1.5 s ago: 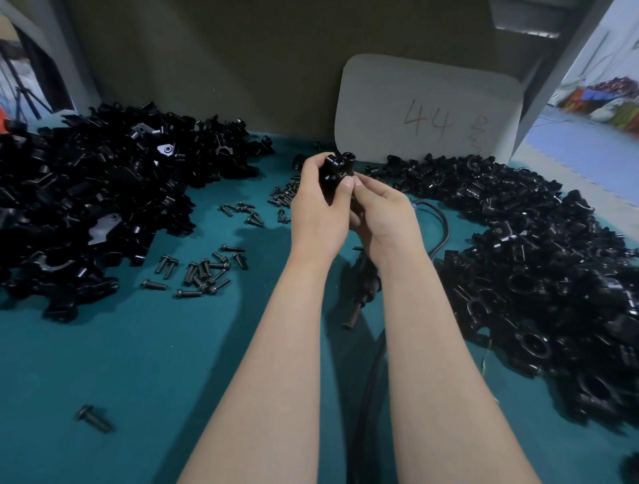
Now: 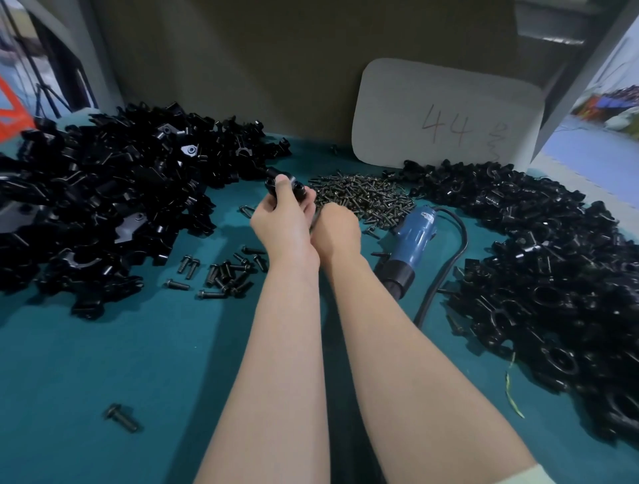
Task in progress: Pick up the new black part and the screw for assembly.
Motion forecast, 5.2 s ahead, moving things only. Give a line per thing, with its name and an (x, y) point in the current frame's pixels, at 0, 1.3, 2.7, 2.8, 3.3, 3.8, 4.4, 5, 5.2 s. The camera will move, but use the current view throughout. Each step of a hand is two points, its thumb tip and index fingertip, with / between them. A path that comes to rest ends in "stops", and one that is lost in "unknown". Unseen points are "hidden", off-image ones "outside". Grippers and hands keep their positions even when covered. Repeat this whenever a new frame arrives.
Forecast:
black clamp bracket: (286, 187) (349, 211) (330, 201) (318, 199) (316, 200) (321, 197) (317, 191) stops
left hand: (284, 181)/(299, 188) (365, 198)/(341, 209) (344, 195)/(347, 209) (319, 189)/(325, 199) (319, 188)/(322, 197) (322, 186)/(325, 195) (329, 183)/(317, 188) (338, 181)/(326, 182) (336, 180)/(324, 184)
right hand: (323, 222)/(321, 223) (370, 187)/(365, 184) (381, 180)/(372, 207) (358, 205)/(354, 208) (345, 247)/(342, 228) (364, 185)/(356, 180) (341, 191)/(343, 200) (352, 184)/(352, 219) (360, 183)/(352, 216)

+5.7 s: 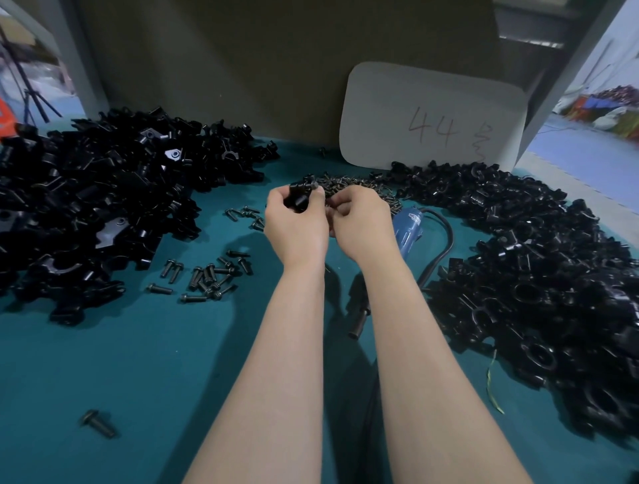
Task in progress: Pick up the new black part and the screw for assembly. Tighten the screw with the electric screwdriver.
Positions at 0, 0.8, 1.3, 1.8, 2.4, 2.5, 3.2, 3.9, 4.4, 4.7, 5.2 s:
blue electric screwdriver: (398, 250) (398, 250) (398, 250) (398, 250) (398, 250) (398, 250) (388, 260) (406, 197) (418, 207) (423, 212) (424, 214)
black clamp bracket: (302, 195) (305, 195) (305, 195) (311, 187) (318, 185) (317, 185) (289, 199) (280, 215) (295, 221) stops
left hand: (317, 185)/(304, 187) (322, 184)/(309, 186) (320, 183)/(307, 185) (327, 182)/(316, 184) (337, 180)/(323, 171) (335, 181)/(322, 170) (304, 188)/(301, 195) (294, 210)/(282, 208) (311, 218)/(292, 223) (306, 220)/(286, 220) (311, 228)/(295, 230)
right hand: (333, 205)/(328, 206) (332, 188)/(336, 217) (336, 202)/(332, 205) (322, 199)/(323, 183) (320, 199)/(316, 189) (322, 200)/(315, 189) (375, 222)/(406, 209) (412, 177)/(422, 182) (466, 171)/(443, 188) (476, 176)/(451, 196) (477, 179)/(450, 201)

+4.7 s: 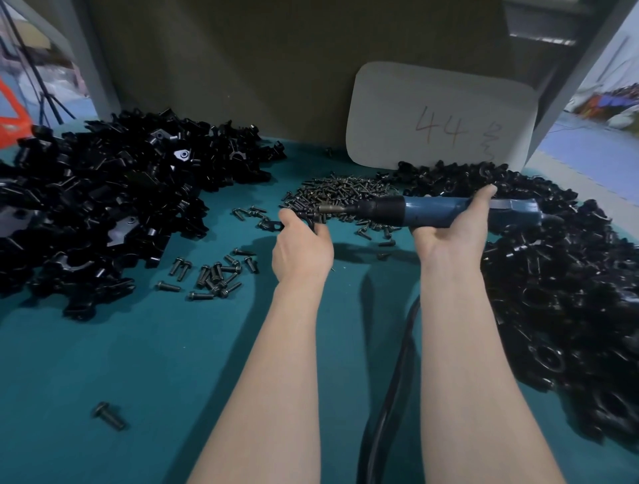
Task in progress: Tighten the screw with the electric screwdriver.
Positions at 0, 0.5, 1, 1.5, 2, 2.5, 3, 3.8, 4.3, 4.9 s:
blue electric screwdriver: (429, 212) (430, 213) (430, 207) (427, 210) (424, 208) (426, 203) (432, 192) (440, 182) (446, 152) (436, 154)
black clamp bracket: (303, 221) (301, 223) (300, 225) (299, 226) (298, 226) (298, 228) (295, 232) (285, 209) (283, 209) (277, 210)
left hand: (312, 220)/(292, 219) (317, 227)/(300, 230) (318, 229)/(296, 232) (317, 230)/(298, 231) (317, 230)/(296, 230) (320, 233)/(298, 235) (321, 238)/(311, 257) (294, 197)/(292, 204) (293, 195)/(290, 209) (285, 196)/(267, 210)
right hand: (484, 176)/(458, 196) (484, 179)/(457, 201) (482, 181)/(464, 195) (477, 181)/(460, 195) (473, 181)/(459, 197) (472, 176)/(459, 185) (473, 162)/(453, 162) (476, 148)/(463, 152) (448, 131)/(451, 134) (434, 132)/(459, 134)

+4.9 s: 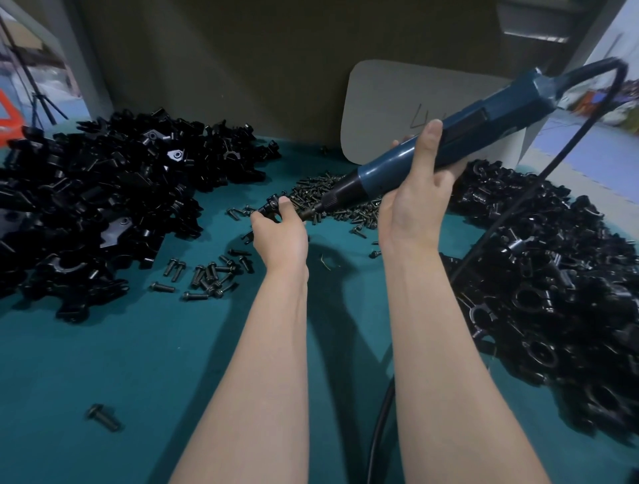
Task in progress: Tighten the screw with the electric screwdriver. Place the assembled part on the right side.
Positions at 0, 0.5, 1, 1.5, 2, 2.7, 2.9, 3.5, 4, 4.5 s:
blue electric screwdriver: (427, 152) (424, 159) (436, 148) (432, 208) (396, 252) (392, 257) stops
black clamp bracket: (272, 210) (273, 209) (300, 230) (323, 245) (322, 213) (408, 200) (549, 217) hidden hidden hidden
left hand: (280, 195)/(261, 209) (281, 197)/(262, 210) (289, 211)/(301, 227) (311, 211)/(307, 239) (318, 219)/(318, 209) (400, 181)/(411, 196) (542, 183)/(537, 200) (504, 193)/(516, 192) (174, 144)/(177, 142) (155, 138)/(154, 129)
right hand: (426, 130)/(451, 132) (426, 137)/(448, 137) (453, 117)/(436, 107) (430, 165)/(443, 176) (388, 226)/(439, 207) (423, 174)/(428, 187) (576, 191)/(566, 217) (546, 200)/(537, 198) (212, 176)/(209, 162) (195, 158)/(198, 156)

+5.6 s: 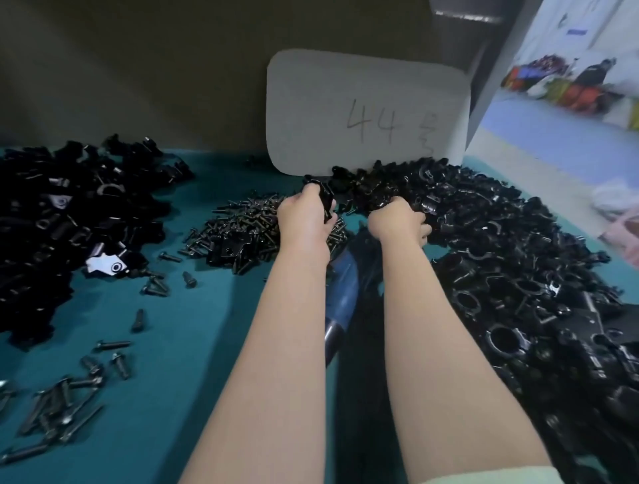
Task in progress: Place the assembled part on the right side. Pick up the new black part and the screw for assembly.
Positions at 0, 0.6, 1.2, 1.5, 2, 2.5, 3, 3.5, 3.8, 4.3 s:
black clamp bracket: (319, 196) (309, 196) (259, 246) (254, 244) (250, 247) (252, 245) (204, 250) (208, 256) (217, 251) (229, 240)
left hand: (317, 192)/(323, 193) (299, 187)/(304, 183) (237, 253)/(242, 230) (243, 248)/(252, 228) (267, 236)/(249, 224) (263, 236)/(250, 218) (187, 236)/(211, 246) (192, 245)/(211, 254) (197, 241)/(225, 246) (217, 249)/(239, 245)
right hand: (380, 219)/(388, 207) (389, 170)/(411, 168) (279, 238)/(273, 217) (266, 243)/(261, 224) (268, 243)/(259, 240) (273, 241)/(263, 242) (287, 239)/(276, 237) (271, 281)/(270, 273) (279, 254)/(249, 259) (249, 269)/(245, 279)

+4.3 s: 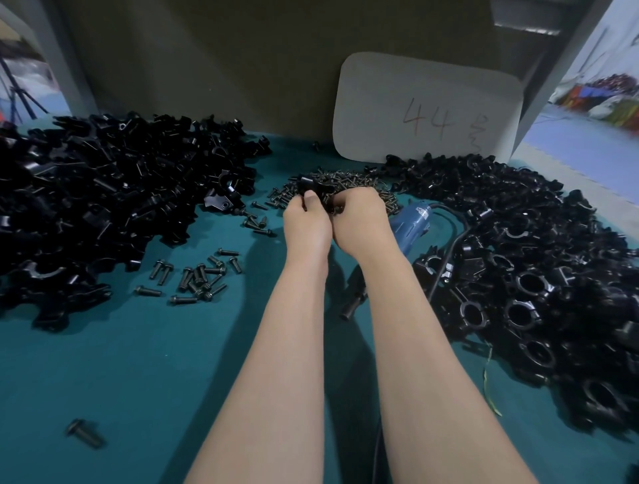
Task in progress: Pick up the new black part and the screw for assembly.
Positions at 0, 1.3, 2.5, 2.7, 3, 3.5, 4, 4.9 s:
black clamp bracket: (315, 189) (324, 186) (315, 190) (323, 194) (313, 192) (330, 191) (321, 187) (328, 189)
left hand: (307, 192)/(319, 196) (330, 180)/(322, 176) (327, 172)/(336, 192) (320, 173)/(330, 188) (324, 176)/(327, 188) (346, 194)/(341, 177) (304, 181)/(309, 175) (318, 181)/(319, 173)
right hand: (329, 210)/(325, 218) (344, 181)/(338, 187) (369, 177)/(357, 169) (365, 176)/(356, 168) (389, 183)/(361, 179) (337, 178)/(334, 199) (334, 176)/(351, 202) (343, 168)/(344, 192)

